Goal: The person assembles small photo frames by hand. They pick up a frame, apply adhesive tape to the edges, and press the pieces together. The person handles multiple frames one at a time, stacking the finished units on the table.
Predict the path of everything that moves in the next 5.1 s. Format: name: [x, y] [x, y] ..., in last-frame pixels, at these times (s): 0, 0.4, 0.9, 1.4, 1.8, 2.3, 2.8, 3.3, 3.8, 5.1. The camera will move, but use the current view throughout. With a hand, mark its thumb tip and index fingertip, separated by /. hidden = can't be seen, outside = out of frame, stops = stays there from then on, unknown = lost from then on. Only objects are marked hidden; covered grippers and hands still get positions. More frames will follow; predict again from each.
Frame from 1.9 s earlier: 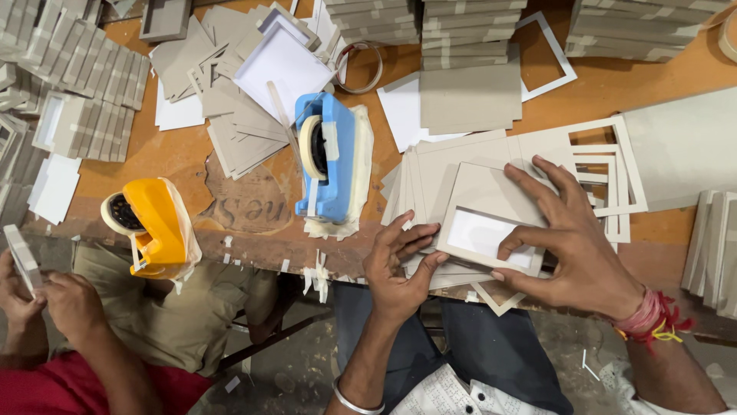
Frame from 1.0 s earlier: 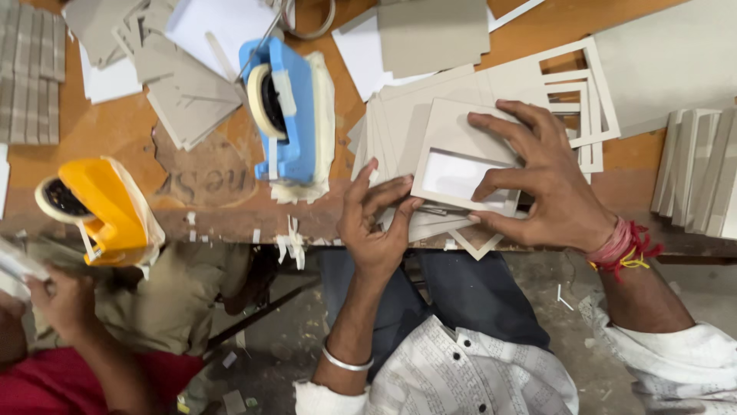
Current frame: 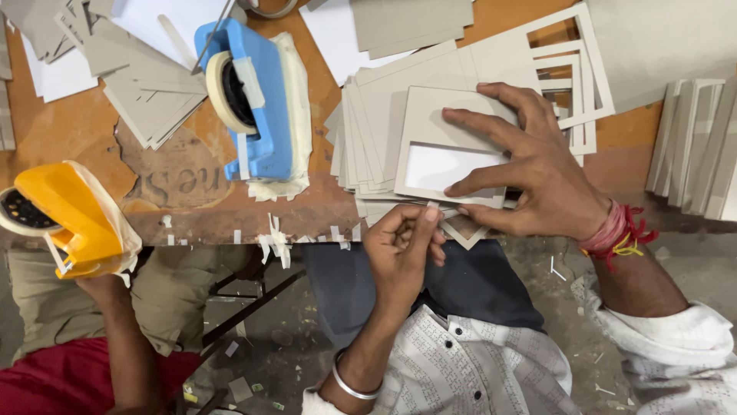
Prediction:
grey cardboard frame box with window: [456, 146] [457, 152] [452, 156] [450, 219] [433, 210] [452, 199] [446, 212] [466, 144] [459, 139] [452, 137]
left hand: [431, 214]/[439, 219] [439, 202]/[447, 214] [434, 210]/[447, 219] [423, 235]/[421, 225] [413, 250]/[411, 242] [407, 248]/[373, 220] [423, 248]/[422, 230] [454, 238]/[415, 184] [416, 194]/[411, 164] [392, 190]/[411, 170]
right hand: [471, 215]/[456, 196] [475, 216]/[462, 195] [468, 217]/[434, 147] [472, 290]/[440, 239] [423, 263]/[423, 233] [440, 245]/[445, 215] [441, 253]/[430, 231] [493, 228]/[555, 155] [462, 206]/[473, 91] [477, 199]/[469, 148]

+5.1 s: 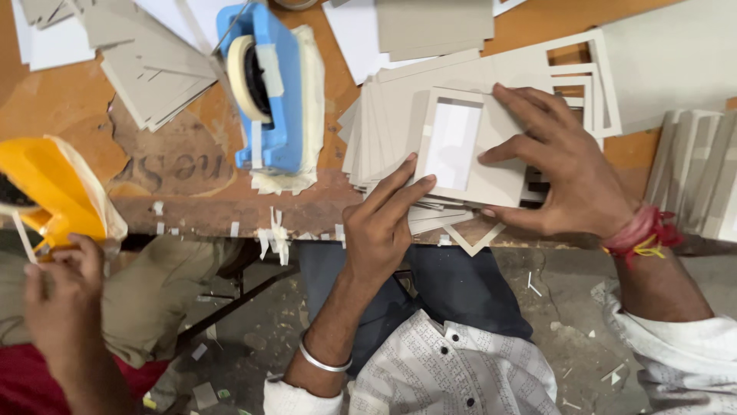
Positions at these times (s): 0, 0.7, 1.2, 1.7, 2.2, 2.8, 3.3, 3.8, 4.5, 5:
grey cardboard frame box with window: [472, 148] [465, 138] [464, 143] [466, 143] [471, 153] [478, 157] [468, 164] [459, 267] [469, 166] [469, 149]
left hand: [405, 195]/[429, 176] [226, 168]/[198, 154] [243, 189]/[243, 193] [243, 173]/[175, 156] [447, 218]/[407, 190] [473, 218]/[421, 170] [459, 223]/[395, 170] [415, 238]/[339, 200] [435, 264]/[366, 235] [435, 256]/[378, 229]
right hand: [490, 211]/[489, 160] [487, 200]/[490, 152] [482, 202]/[486, 155] [483, 205]/[490, 159] [487, 213]/[489, 167] [504, 223]/[498, 166] [491, 232]/[480, 177] [513, 348]/[472, 277] [506, 208]/[528, 154] [528, 150]/[516, 135]

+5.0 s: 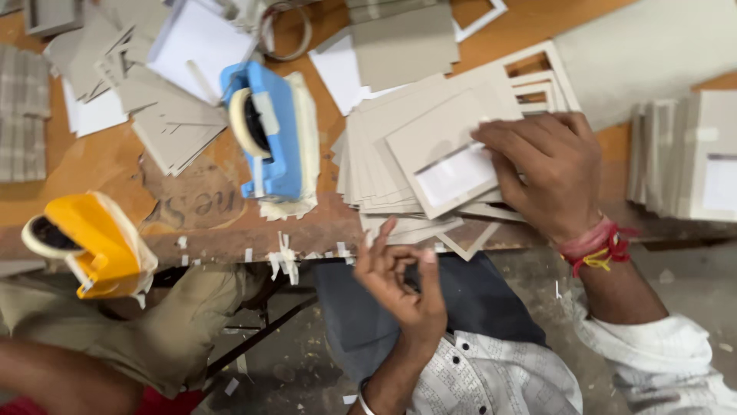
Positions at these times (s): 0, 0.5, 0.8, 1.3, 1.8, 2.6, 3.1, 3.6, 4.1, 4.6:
grey cardboard frame box with window: [444, 154] [463, 165] [459, 165] [459, 167] [462, 167] [462, 166] [463, 173] [454, 221] [434, 247] [441, 163]
left hand: [431, 254]/[377, 233] [431, 243]/[378, 221] [415, 213]/[369, 194] [414, 210]/[355, 188] [419, 213]/[364, 195] [436, 235]/[430, 228] [444, 215]/[446, 233] [439, 260]/[437, 257] [369, 248]/[376, 214] [443, 261]/[440, 251]
right hand: [496, 149]/[482, 137] [465, 221]/[462, 165] [467, 222]/[477, 202] [468, 221]/[473, 205] [472, 223]/[476, 208] [472, 224]/[477, 213] [478, 229]/[480, 216] [483, 288]/[481, 273] [474, 311]/[467, 297] [488, 186]/[496, 146]

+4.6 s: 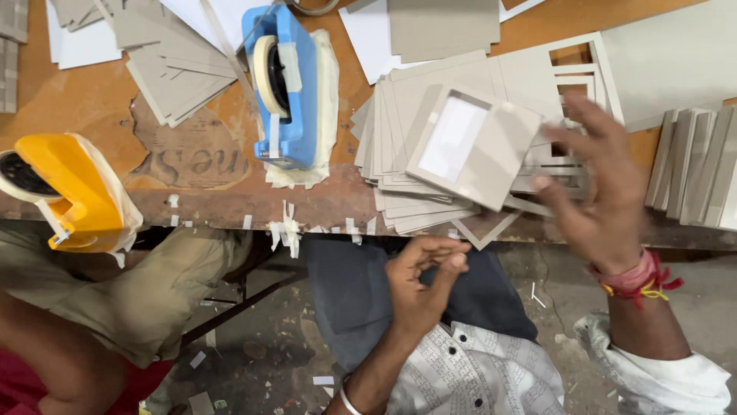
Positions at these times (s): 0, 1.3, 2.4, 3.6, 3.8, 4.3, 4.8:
grey cardboard frame box with window: [474, 145] outside outside stops
flat die-cut cardboard blank with window: [507, 78] [507, 78] [507, 78] [511, 111] [522, 104] [504, 163] [497, 164]
left hand: [461, 252]/[456, 240] [464, 263]/[461, 258] [449, 319]/[451, 283] [474, 277]/[471, 276] [464, 260]/[457, 266] [469, 230]/[455, 222] [126, 256]/[121, 241]
right hand: [525, 176]/[539, 132] outside [636, 281]/[659, 294] [592, 156]/[590, 135] [585, 161]/[575, 156] [575, 159]/[579, 159] [531, 261]/[541, 226]

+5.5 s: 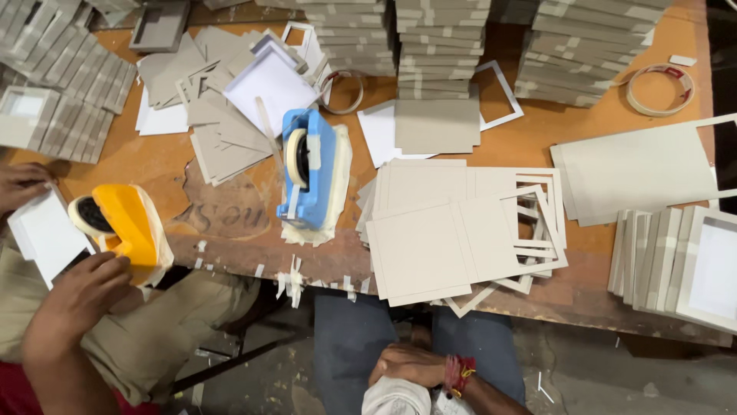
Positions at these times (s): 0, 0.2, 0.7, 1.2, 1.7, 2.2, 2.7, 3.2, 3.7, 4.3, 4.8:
flat die-cut cardboard blank with window: [463, 242] [463, 242] [463, 242] [463, 242] [463, 242] [463, 241] [484, 240] [487, 237] [502, 212] [483, 169] [485, 163]
left hand: [117, 288]/[131, 273] [114, 280]/[135, 266] [88, 277]/[86, 278] [149, 276]/[154, 266] [361, 310]/[356, 300] [411, 297]/[420, 279] [427, 300]/[420, 289] [473, 320]/[427, 269] [453, 276]/[459, 267] [471, 252]/[468, 252] [337, 217]/[348, 221]
right hand: [381, 361]/[372, 386] [375, 362]/[373, 386] [361, 395]/[384, 401] [371, 401]/[401, 401] [525, 301]/[524, 301] [534, 277]/[540, 269] [559, 334]/[518, 288] [508, 281]/[513, 261] [516, 264]/[555, 203] [457, 250]/[476, 197] [451, 247]/[474, 199]

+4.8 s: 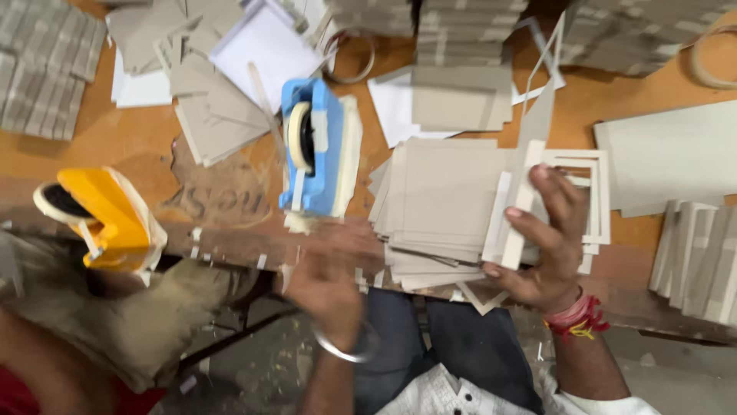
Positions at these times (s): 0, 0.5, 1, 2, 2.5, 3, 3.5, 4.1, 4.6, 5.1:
flat die-cut cardboard blank with window: [525, 167] [519, 182] [524, 189] [536, 182] [547, 181] [531, 182] [534, 176] [532, 194] [501, 186] [529, 181]
short strip of masking tape: hidden [295, 184] [249, 165] [420, 248] [431, 235] [440, 229] [479, 193] [425, 253] [386, 201] [395, 265]
left hand: [346, 233]/[359, 236] [303, 213]/[301, 214] [299, 196]/[246, 165] [480, 280]/[421, 239] [510, 274]/[437, 222] [489, 260]/[446, 214] [527, 248]/[481, 186] [482, 305]/[422, 255] [482, 261]/[386, 209] [472, 285]/[393, 250]
right hand: [479, 262]/[508, 209] [483, 263]/[514, 208] [483, 269]/[517, 213] [484, 274]/[510, 223] [491, 273]/[514, 224] [485, 274]/[518, 225] [493, 268]/[515, 219] [600, 247]/[609, 250] [467, 290]/[478, 280] [472, 275]/[490, 270]

